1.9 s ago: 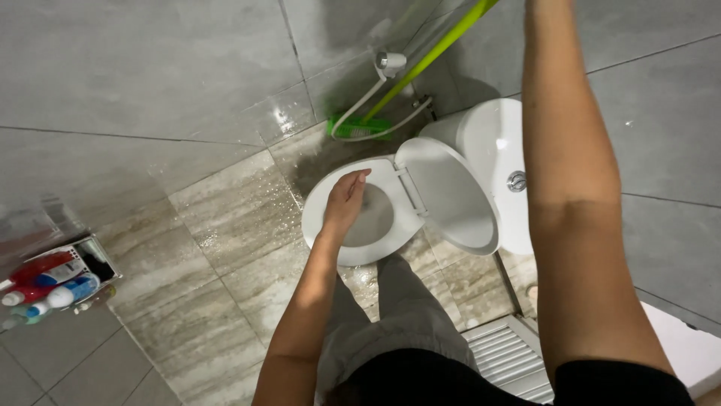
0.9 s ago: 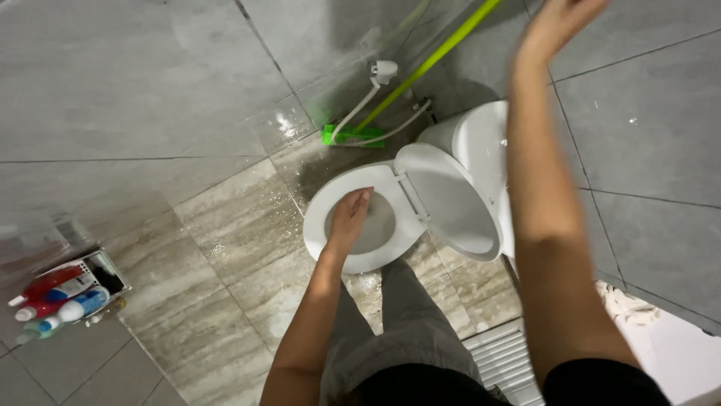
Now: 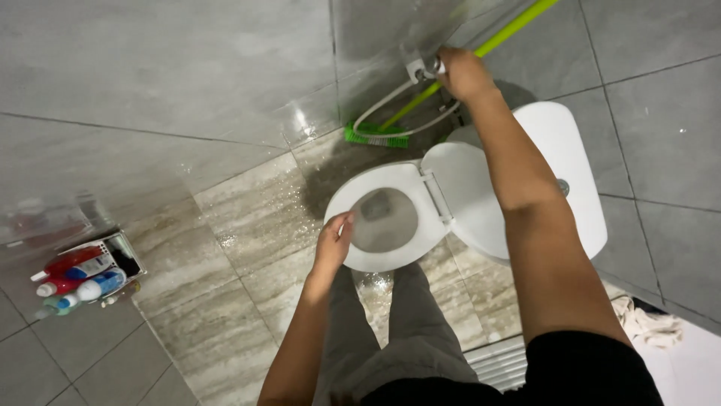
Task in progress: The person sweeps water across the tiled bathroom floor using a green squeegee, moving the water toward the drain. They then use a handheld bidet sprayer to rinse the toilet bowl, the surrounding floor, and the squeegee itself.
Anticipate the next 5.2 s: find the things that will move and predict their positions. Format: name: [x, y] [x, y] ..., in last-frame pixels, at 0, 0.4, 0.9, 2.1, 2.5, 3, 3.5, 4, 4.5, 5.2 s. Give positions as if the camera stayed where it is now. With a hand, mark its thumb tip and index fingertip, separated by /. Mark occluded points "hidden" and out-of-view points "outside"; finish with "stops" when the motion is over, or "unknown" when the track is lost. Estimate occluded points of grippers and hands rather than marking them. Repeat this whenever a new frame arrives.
white handheld bidet sprayer: [436, 68] [403, 136] [370, 336] [425, 262] [396, 306] [358, 358] [378, 330] [379, 256] [384, 310] [436, 230]
left hand: [351, 219]/[353, 212] [349, 224]/[351, 214] [401, 276]/[402, 261] [363, 240]/[353, 230] [425, 252]/[421, 238] [395, 301]/[384, 280] [424, 312]/[397, 288] [459, 306]/[433, 286] [399, 282]/[382, 260] [450, 224]/[442, 203]
right hand: [437, 75]/[438, 58] [404, 142]/[405, 121] [359, 308]/[369, 287] [412, 245]/[427, 221] [388, 285]/[404, 256] [354, 331]/[365, 298] [371, 306]/[374, 273] [357, 237]/[388, 208] [379, 293]/[396, 262] [416, 231]/[445, 223]

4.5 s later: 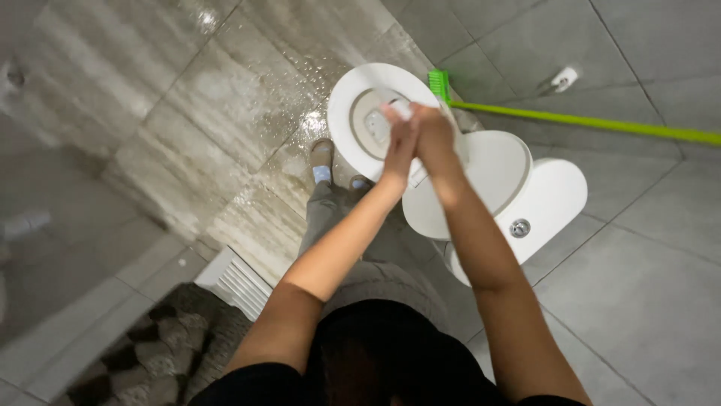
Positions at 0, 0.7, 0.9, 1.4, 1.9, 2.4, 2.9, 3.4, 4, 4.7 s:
white handheld bidet sprayer: [400, 111] [486, 128] [482, 126] [507, 125] [498, 126] [497, 121] [481, 116] [441, 90] [440, 65] [495, 155]
left hand: [413, 126]/[410, 112] [491, 145]/[486, 142] [489, 138]/[474, 123] [514, 135]/[500, 135] [505, 136]/[491, 140] [503, 132]/[486, 133] [486, 132]/[477, 130] [447, 106]/[433, 107] [419, 62]/[433, 96] [505, 140]/[492, 151]
right hand: [390, 113]/[416, 124] [481, 114]/[482, 145] [475, 118]/[478, 145] [503, 110]/[499, 143] [497, 113]/[493, 143] [492, 108]/[492, 140] [478, 103]/[480, 135] [437, 81]/[447, 106] [451, 33]/[445, 64] [511, 135]/[483, 166]

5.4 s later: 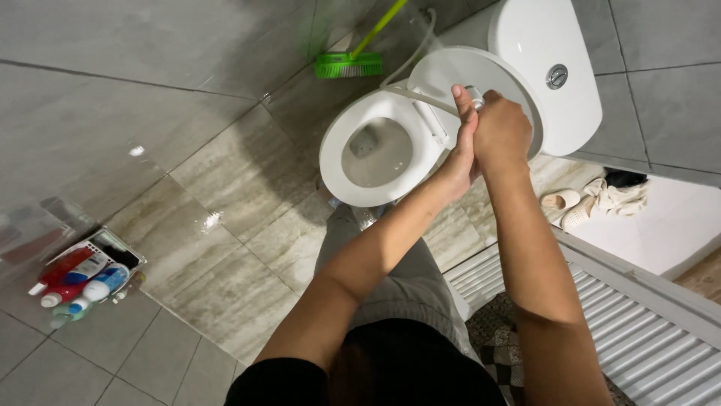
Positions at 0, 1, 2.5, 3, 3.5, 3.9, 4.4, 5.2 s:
white handheld bidet sprayer: [474, 99] [446, 98] [472, 82] [467, 88] [434, 98] [400, 111] [379, 120] [375, 136]
left hand: [467, 112]/[488, 110] [446, 113]/[475, 112] [455, 93]/[484, 89] [455, 97]/[475, 91] [429, 112]/[459, 103] [397, 123]/[429, 105] [384, 134]/[396, 108] [386, 141]/[407, 105]
right hand: [454, 90]/[484, 115] [425, 91]/[457, 112] [446, 74]/[482, 98] [443, 82]/[478, 105] [410, 96]/[446, 113] [379, 113]/[415, 124] [361, 138]/[386, 124] [362, 153]/[392, 138]

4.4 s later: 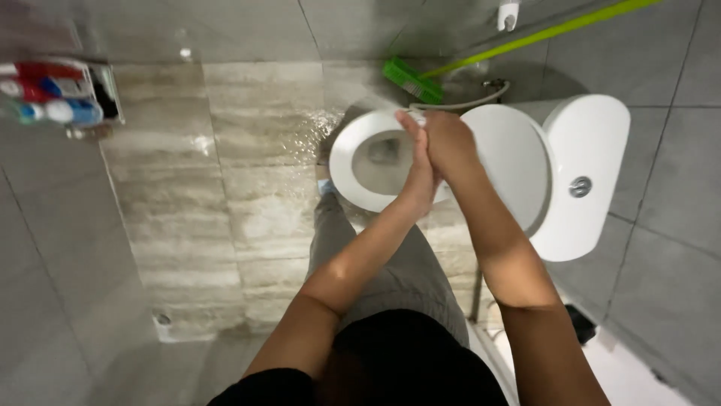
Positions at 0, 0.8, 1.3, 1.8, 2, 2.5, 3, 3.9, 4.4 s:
white handheld bidet sprayer: [417, 118] [404, 129] [341, 168] [303, 223] [295, 198] [266, 159] [265, 180] [319, 213] [344, 200]
left hand: [414, 131]/[435, 123] [411, 139]/[447, 125] [351, 173]/[386, 152] [312, 228]/[325, 198] [299, 211]/[300, 199] [278, 169]/[275, 147] [284, 194]/[280, 169] [343, 210]/[328, 199] [367, 204]/[353, 183]
right hand: [394, 118]/[420, 126] [386, 133]/[417, 141] [322, 181]/[352, 173] [290, 241]/[315, 219] [280, 220]/[306, 203] [253, 169]/[268, 153] [250, 196]/[276, 184] [309, 235]/[322, 220] [338, 220]/[351, 208]

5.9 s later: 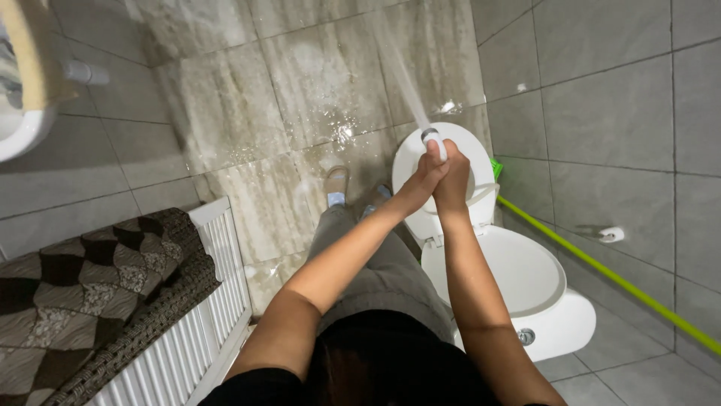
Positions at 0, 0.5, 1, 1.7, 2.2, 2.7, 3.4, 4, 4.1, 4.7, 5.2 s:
white handheld bidet sprayer: [434, 144] [401, 152] [450, 160] [525, 194] [465, 189] [384, 192] [464, 194] [477, 193] [465, 192] [386, 204] [366, 219]
left hand: [446, 164]/[440, 152] [416, 175]/[414, 158] [459, 186]/[456, 168] [535, 207]/[524, 201] [473, 205]/[464, 197] [395, 202]/[382, 188] [470, 210]/[473, 198] [482, 204]/[493, 207] [472, 203]/[481, 216] [394, 211]/[383, 198] [378, 227]/[391, 232]
right hand: [431, 141]/[439, 160] [396, 155]/[410, 164] [447, 168]/[453, 166] [531, 188]/[521, 206] [465, 183]/[475, 187] [378, 194]/[390, 200] [468, 197]/[464, 203] [470, 187]/[477, 207] [458, 186]/[469, 206] [386, 204]/[392, 210] [350, 223]/[370, 233]

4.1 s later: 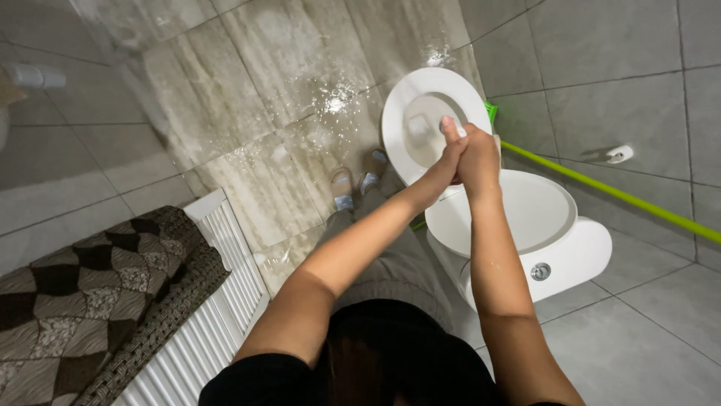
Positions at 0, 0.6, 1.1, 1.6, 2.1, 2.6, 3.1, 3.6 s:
white handheld bidet sprayer: [454, 129] [374, 159] [357, 180] [381, 157] [392, 142] [365, 148] [342, 162] [349, 181]
left hand: [463, 140]/[476, 154] [384, 167]/[372, 156] [372, 187]/[387, 191] [391, 172]/[390, 157] [405, 162]/[410, 150] [382, 165]/[385, 148] [362, 175]/[361, 153] [371, 183]/[384, 183]
right hand: [444, 122]/[460, 143] [373, 158]/[381, 163] [339, 184]/[362, 192] [369, 159]/[386, 167] [381, 141]/[395, 158] [350, 150]/[372, 160] [325, 173]/[347, 173] [331, 193]/[354, 196]

